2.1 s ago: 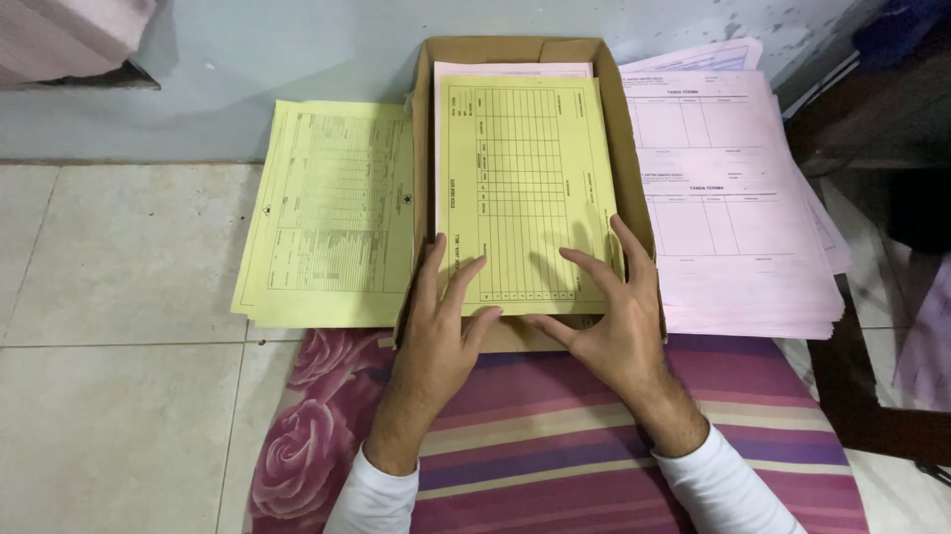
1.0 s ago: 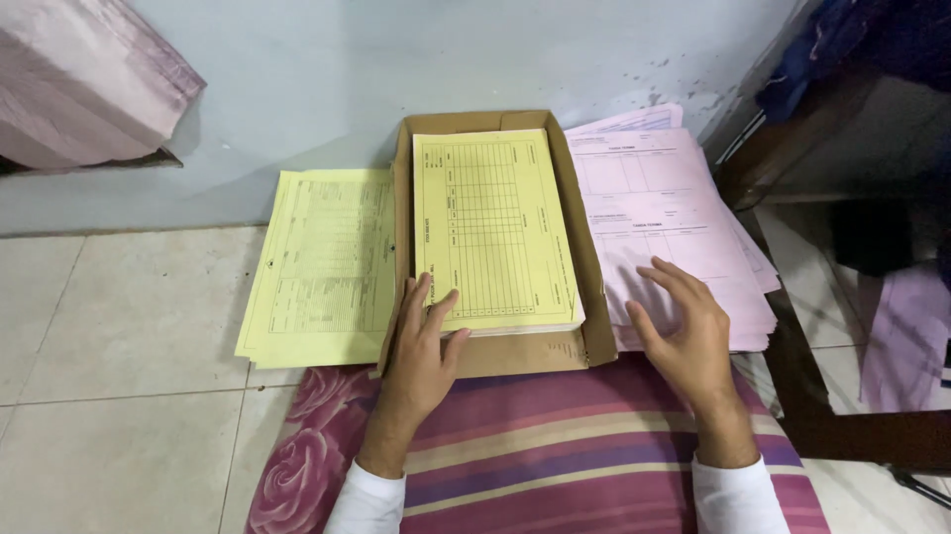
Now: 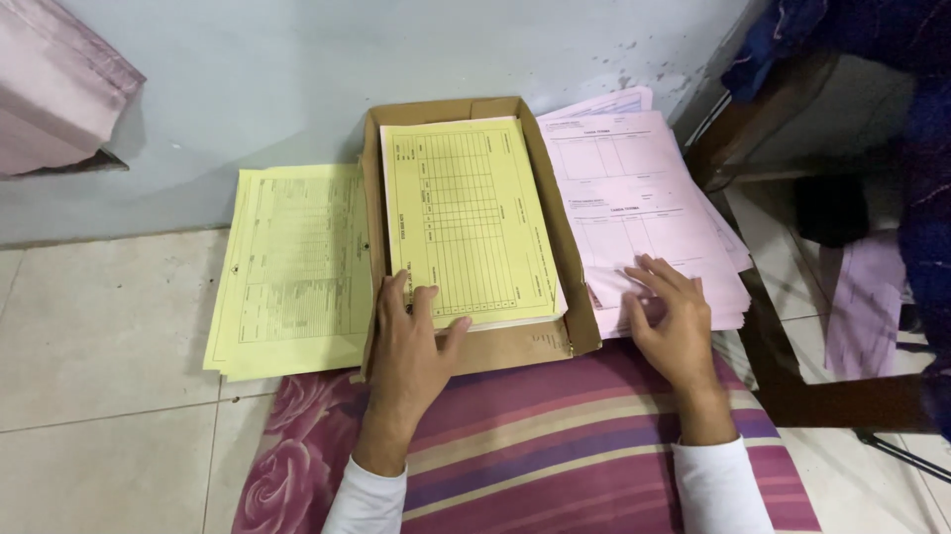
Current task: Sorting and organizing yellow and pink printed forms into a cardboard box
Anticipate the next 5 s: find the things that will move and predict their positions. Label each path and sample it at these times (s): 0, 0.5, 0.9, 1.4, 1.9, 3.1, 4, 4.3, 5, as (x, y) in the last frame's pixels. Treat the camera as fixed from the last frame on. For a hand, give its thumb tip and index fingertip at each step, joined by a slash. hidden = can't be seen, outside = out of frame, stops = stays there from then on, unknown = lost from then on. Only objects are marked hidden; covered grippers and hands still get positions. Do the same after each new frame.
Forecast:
pink receipt form: (630, 208) (644, 211) (653, 211) (651, 212) (575, 218) (474, 220) (461, 205) stops
yellow form with emblem: (302, 270) (302, 270) (302, 270) (302, 270) (302, 270) (302, 270) (302, 270) (291, 258) (238, 246)
left hand: (465, 317)/(433, 293) (479, 322)/(438, 292) (480, 317)/(443, 285) (474, 319)/(437, 286) (471, 317)/(432, 273) (456, 338)/(438, 290) (335, 309)/(320, 265) (372, 339)/(300, 292) (251, 311)/(239, 283)
right hand: (625, 299)/(623, 272) (632, 325)/(632, 286) (642, 336)/(635, 308) (666, 312)/(667, 299) (596, 307)/(596, 314) (508, 345)/(512, 273) (502, 327)/(505, 288) (507, 320)/(510, 283) (508, 299)/(518, 280)

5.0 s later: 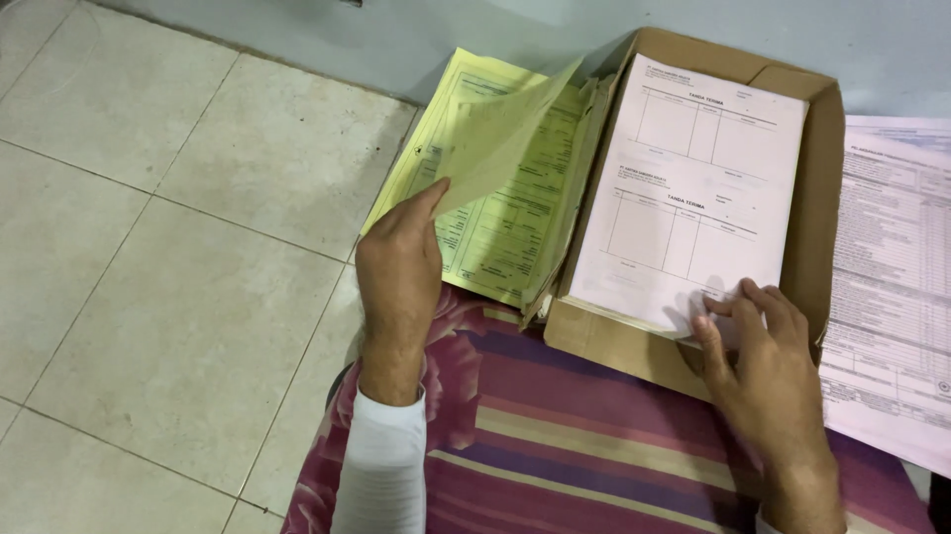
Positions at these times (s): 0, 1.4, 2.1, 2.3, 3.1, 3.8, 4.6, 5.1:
yellow form with emblem: (483, 145) (607, 228) (678, 232) (677, 232) (705, 228) (703, 221) stops
left hand: (435, 212)/(439, 180) (579, 327)/(477, 233) (634, 314)/(588, 222) (620, 311)/(609, 235) (652, 363)/(646, 294) (622, 343)/(629, 283) (617, 326)/(640, 276) (633, 337)/(642, 284)
right hand: (700, 326)/(715, 308) (712, 364)/(745, 371) (667, 377)/(672, 362) (672, 399)/(674, 348) (715, 366)/(725, 345) (696, 377)/(733, 320) (703, 361)/(724, 316) (700, 360)/(714, 318)

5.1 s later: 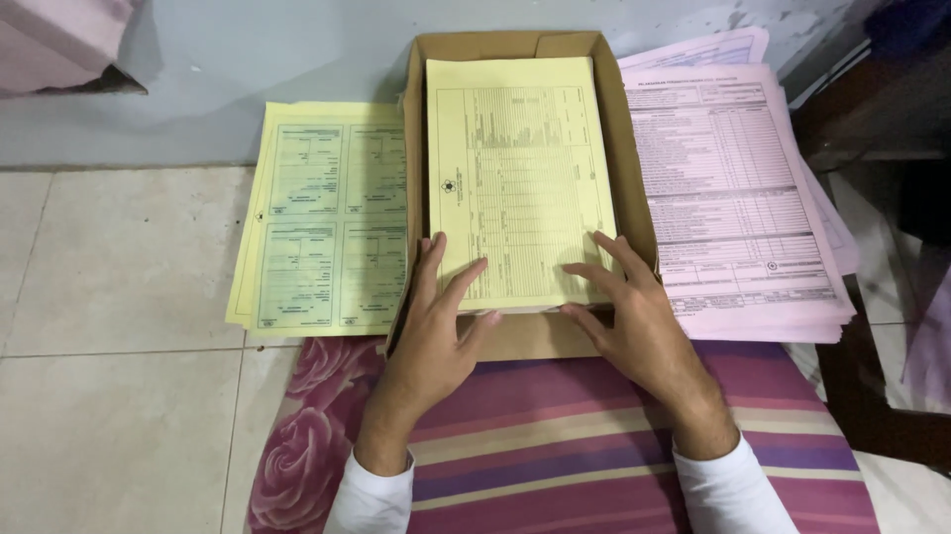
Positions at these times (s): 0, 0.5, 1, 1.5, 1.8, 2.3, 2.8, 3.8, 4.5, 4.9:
pink checklist form: (716, 187) (716, 187) (720, 187) (677, 154) (550, 179) (519, 198) (511, 184) (510, 161) stops
yellow four-panel form: (340, 215) (340, 215) (340, 215) (340, 215) (340, 215) (340, 215) (340, 215) (348, 207) (328, 194) (426, 173)
left hand: (492, 313)/(485, 261) (482, 310)/(484, 262) (482, 312)/(482, 264) (485, 310)/(478, 255) (462, 295)/(427, 228) (516, 337)/(479, 257) (487, 314)/(481, 267) (366, 326)/(346, 247) (292, 287)/(305, 241) (437, 281)/(462, 255)
right hand: (563, 309)/(561, 267) (673, 288)/(692, 226) (691, 302)/(700, 242) (730, 249)/(725, 231) (543, 308)/(523, 265) (547, 337)/(546, 258) (562, 324)/(561, 254) (571, 306)/(574, 256) (578, 284)/(576, 254) (574, 278)/(573, 239)

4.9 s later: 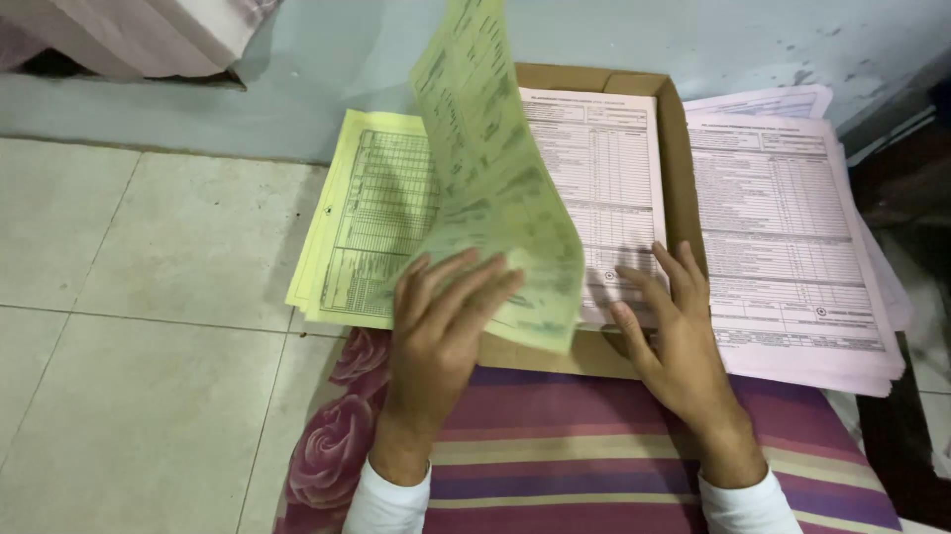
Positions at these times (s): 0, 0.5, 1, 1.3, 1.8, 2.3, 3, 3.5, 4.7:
yellow four-panel form: (493, 193) (630, 281) (575, 333) (544, 337) (658, 203) (627, 231) (596, 219) (581, 208) (593, 195)
left hand: (488, 294)/(518, 271) (544, 394)/(537, 391) (391, 389)/(457, 432) (431, 391)/(434, 432) (504, 306)/(481, 270) (575, 343)/(577, 306) (516, 317)/(528, 272) (553, 347)/(538, 295) (542, 322)/(535, 288)
right hand: (617, 307)/(619, 270) (774, 288)/(690, 248) (763, 280)/(679, 262) (714, 290)/(668, 288) (738, 306)/(771, 269) (680, 334)/(725, 310) (683, 315)/(731, 278) (617, 333)/(646, 282) (728, 311)/(745, 267)

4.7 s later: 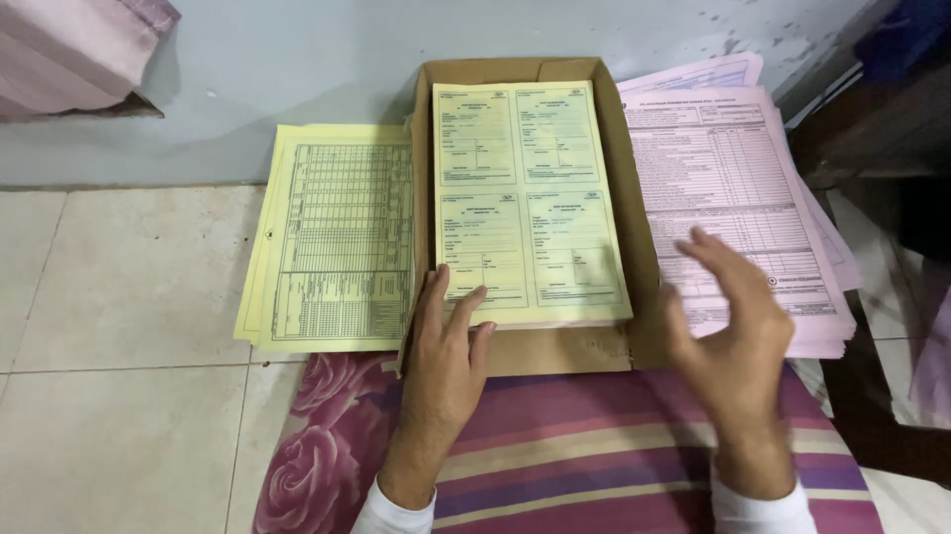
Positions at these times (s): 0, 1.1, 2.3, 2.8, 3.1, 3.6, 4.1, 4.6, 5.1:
pink checklist form: (727, 206) (745, 203) (539, 212) (524, 210) (526, 203) (515, 207) (515, 195) stops
left hand: (493, 323)/(482, 288) (494, 312)/(485, 281) (494, 322)/(482, 252) (504, 338)/(487, 274) (487, 328)/(482, 290) (483, 331)/(475, 287) (420, 306)/(346, 261) (369, 324)/(370, 270) (390, 326)/(378, 326)
right hand: (669, 291)/(677, 246) (701, 343)/(709, 304) (509, 329)/(500, 291) (550, 343)/(553, 253) (553, 334)/(554, 245) (546, 342)/(560, 248) (551, 332)/(567, 260) (559, 287)/(572, 263) (562, 283)/(571, 264)

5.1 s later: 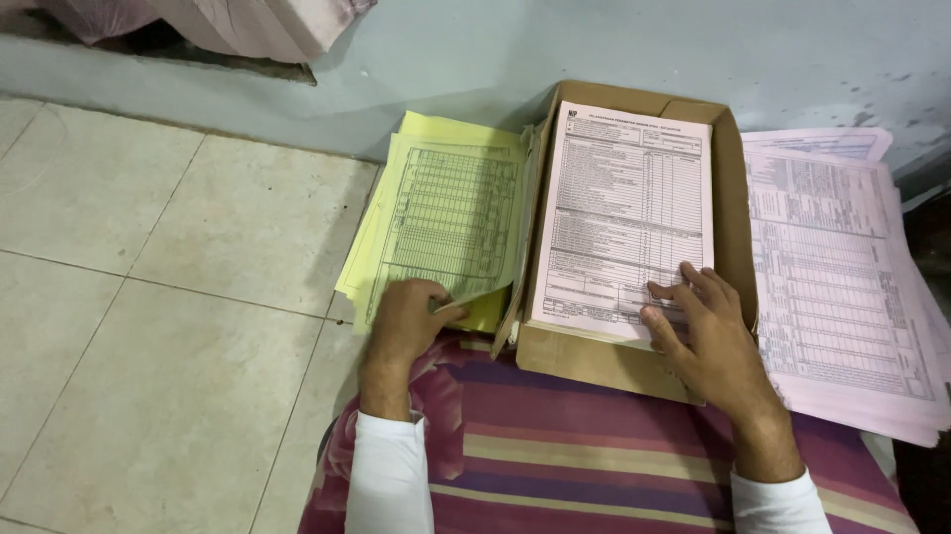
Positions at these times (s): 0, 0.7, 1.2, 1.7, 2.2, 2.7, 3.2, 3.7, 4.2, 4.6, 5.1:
yellow form with dense grid: (446, 230) (425, 227) (587, 266) (583, 320) (587, 283) (604, 296) (511, 309) (527, 299) (629, 249) (624, 247) (633, 229)
left hand: (463, 316)/(451, 314) (431, 258)/(439, 230) (633, 374)/(655, 371) (643, 461)/(649, 464) (456, 297)/(418, 259) (549, 337)/(478, 252) (472, 298)/(451, 230) (456, 290)/(452, 245) (565, 341)/(549, 273) (580, 368)/(575, 297) (577, 343)/(586, 293)
right hand: (644, 313)/(652, 297) (637, 312)/(648, 297) (671, 294)/(761, 258) (648, 319)/(660, 304) (755, 312)/(735, 311) (618, 375)/(635, 380) (687, 328)/(678, 291) (622, 350)/(640, 355) (721, 304)/(721, 302) (706, 309)/(725, 276) (628, 360)/(674, 284)

